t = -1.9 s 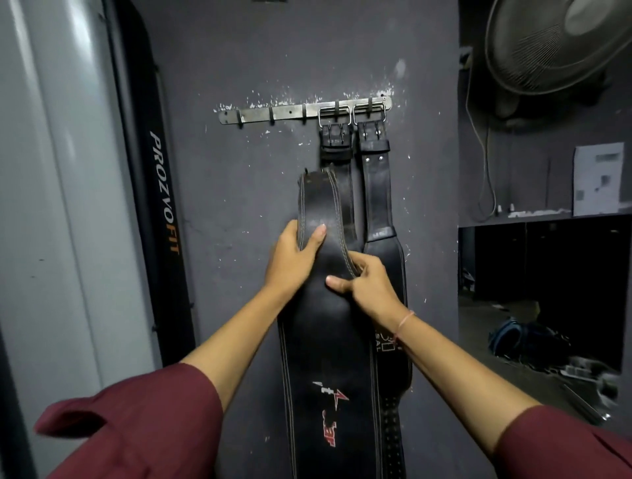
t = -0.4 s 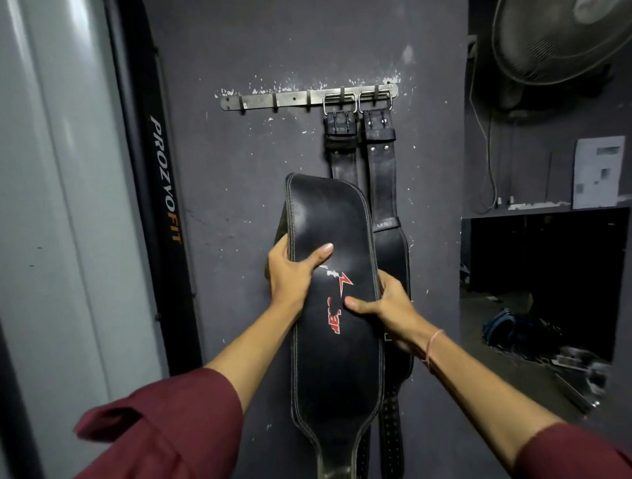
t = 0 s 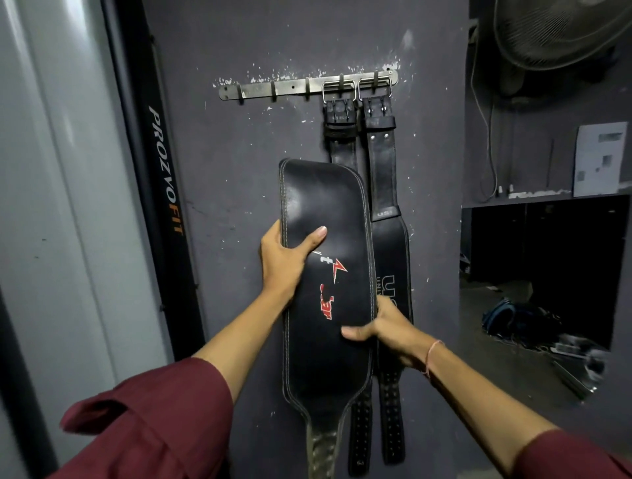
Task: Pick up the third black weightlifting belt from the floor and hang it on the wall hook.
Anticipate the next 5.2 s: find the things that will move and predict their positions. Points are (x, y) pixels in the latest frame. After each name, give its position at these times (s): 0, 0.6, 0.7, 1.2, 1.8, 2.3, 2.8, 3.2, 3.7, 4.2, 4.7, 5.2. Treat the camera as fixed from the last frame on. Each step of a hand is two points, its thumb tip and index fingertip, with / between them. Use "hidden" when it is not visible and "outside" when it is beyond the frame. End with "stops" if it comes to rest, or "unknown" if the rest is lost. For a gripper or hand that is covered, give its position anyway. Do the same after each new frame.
black weightlifting belt with red and white logo: (328, 281) (332, 254) (336, 248) (348, 283) (341, 325) (344, 363) (356, 382) (317, 391) (336, 392) (359, 381) (353, 356) (353, 349)
left hand: (322, 228)/(310, 221) (282, 290)/(293, 317) (290, 302)/(297, 330) (341, 189)/(317, 201) (347, 229)/(334, 232) (318, 196)/(330, 224) (324, 195)/(328, 201) (326, 219)/(326, 215) (305, 284)/(293, 303) (272, 170)/(307, 193) (320, 188)/(325, 192) (318, 196)/(337, 218)
right hand: (341, 331)/(340, 303) (331, 210)/(341, 194) (338, 206)/(347, 188) (353, 240)/(357, 213) (357, 303)/(356, 290) (340, 271)/(344, 243) (333, 250)/(325, 240) (347, 219)/(321, 228) (295, 192)/(294, 176) (316, 230)/(317, 214) (337, 233)/(341, 217) (342, 233)/(344, 216)

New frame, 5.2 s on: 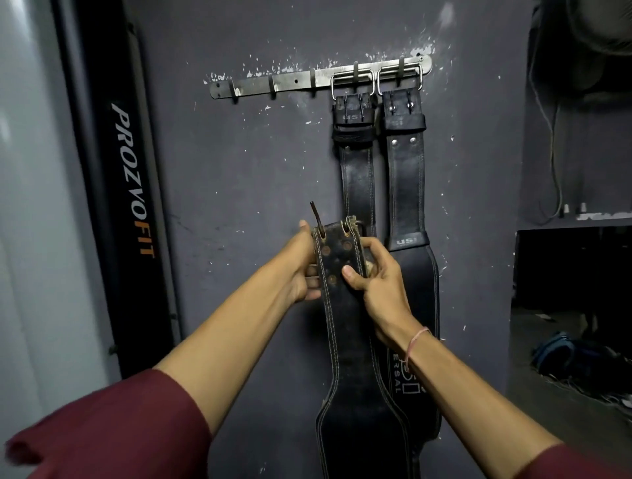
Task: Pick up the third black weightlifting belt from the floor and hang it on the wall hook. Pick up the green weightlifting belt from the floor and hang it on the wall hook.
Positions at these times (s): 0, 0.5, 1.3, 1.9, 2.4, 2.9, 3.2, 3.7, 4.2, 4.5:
black weightlifting belt with red and white logo: (360, 410) (353, 402) (329, 336) (316, 276) (312, 271) (328, 310) stops
left hand: (310, 220)/(333, 252) (308, 214)/(322, 209) (280, 151)/(289, 184) (281, 75)/(282, 104) (295, 81)/(297, 101) (291, 145)/(296, 161) (285, 238)/(290, 248) (282, 420)/(290, 433) outside outside
right hand: (341, 271)/(344, 248) (336, 255)/(341, 234) (331, 135)/(317, 165) (323, 81)/(322, 99) (331, 80)/(336, 90) (325, 158)/(327, 137) (324, 251)/(322, 234) (309, 429)/(303, 432) outside outside

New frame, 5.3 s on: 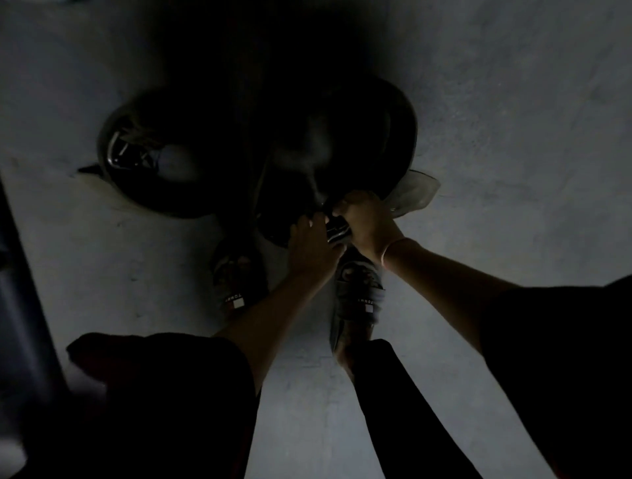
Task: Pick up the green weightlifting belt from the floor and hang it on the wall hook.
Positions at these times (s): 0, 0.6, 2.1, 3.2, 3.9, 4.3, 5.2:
green weightlifting belt: (341, 163) (351, 177) hidden hidden hidden hidden hidden
left hand: (344, 246)/(325, 223) (325, 204)/(312, 207) unknown
right hand: (346, 223)/(334, 214) (360, 212)/(353, 203) unknown

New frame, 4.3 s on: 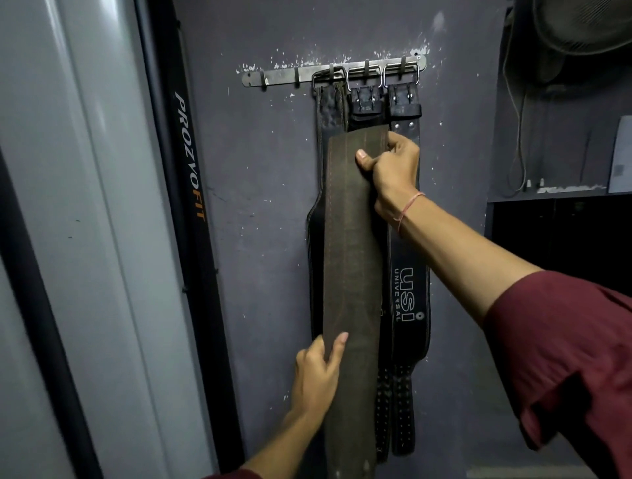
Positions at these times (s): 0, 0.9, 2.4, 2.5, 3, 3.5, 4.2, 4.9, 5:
green weightlifting belt: (354, 286) (340, 302) (348, 316) (348, 320) (350, 320) (332, 328) (301, 323) (306, 270) (307, 258)
left hand: (342, 333)/(331, 355) (314, 165)/(312, 194) (304, 184)/(351, 211) (317, 186)/(347, 212) (323, 233)/(326, 222) (301, 208)/(304, 220) (271, 200)/(275, 196) (272, 168)/(287, 182) (271, 164)/(285, 181)
right hand: (359, 164)/(360, 147) (357, 260)/(360, 278) (348, 203)/(353, 206) (349, 210)/(354, 211) (354, 182)/(342, 220) (338, 231)/(338, 214) (318, 208)/(316, 193) (321, 164)/(312, 180) (315, 152)/(306, 171)

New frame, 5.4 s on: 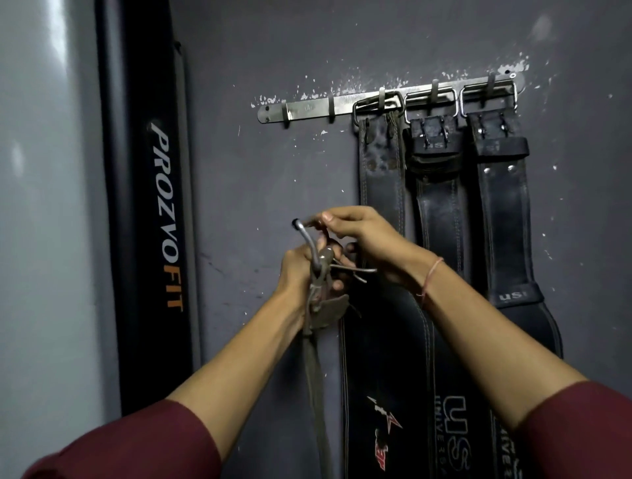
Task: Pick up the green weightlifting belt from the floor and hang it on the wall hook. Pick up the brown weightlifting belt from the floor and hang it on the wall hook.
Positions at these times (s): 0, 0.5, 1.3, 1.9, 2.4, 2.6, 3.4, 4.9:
green weightlifting belt: (314, 365) (311, 348) (333, 249) (328, 252) outside stops
left hand: (319, 240)/(340, 256) (271, 213)/(322, 234) (292, 120)/(299, 139) (302, 127)/(307, 133) (305, 198)/(301, 204) (302, 271)/(304, 280) outside outside
right hand: (323, 220)/(313, 229) (339, 181)/(337, 204) (352, 86)/(352, 115) (354, 109)/(369, 123) (355, 201)/(351, 178) (345, 284)/(343, 268) outside outside

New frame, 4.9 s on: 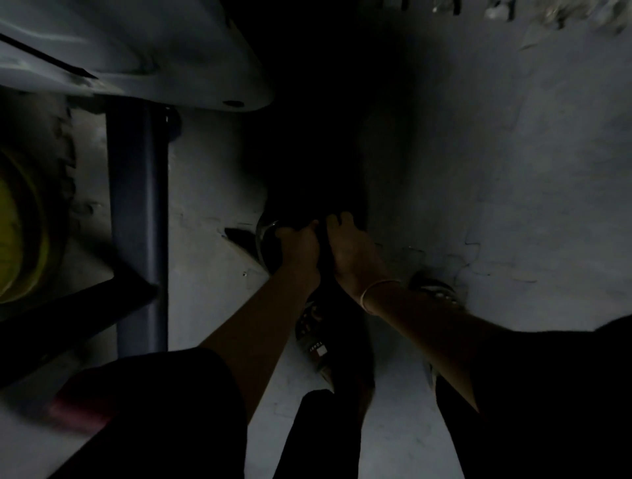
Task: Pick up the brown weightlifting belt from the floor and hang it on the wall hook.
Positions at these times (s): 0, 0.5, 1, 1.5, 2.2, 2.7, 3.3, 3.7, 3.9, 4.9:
brown weightlifting belt: (306, 232) (379, 200) (483, 80) hidden hidden hidden hidden hidden hidden hidden
left hand: (303, 216)/(310, 223) (351, 185)/(312, 182) unknown
right hand: (326, 237)/(328, 224) (372, 230)/(380, 210) (557, 151)/(496, 101) unknown

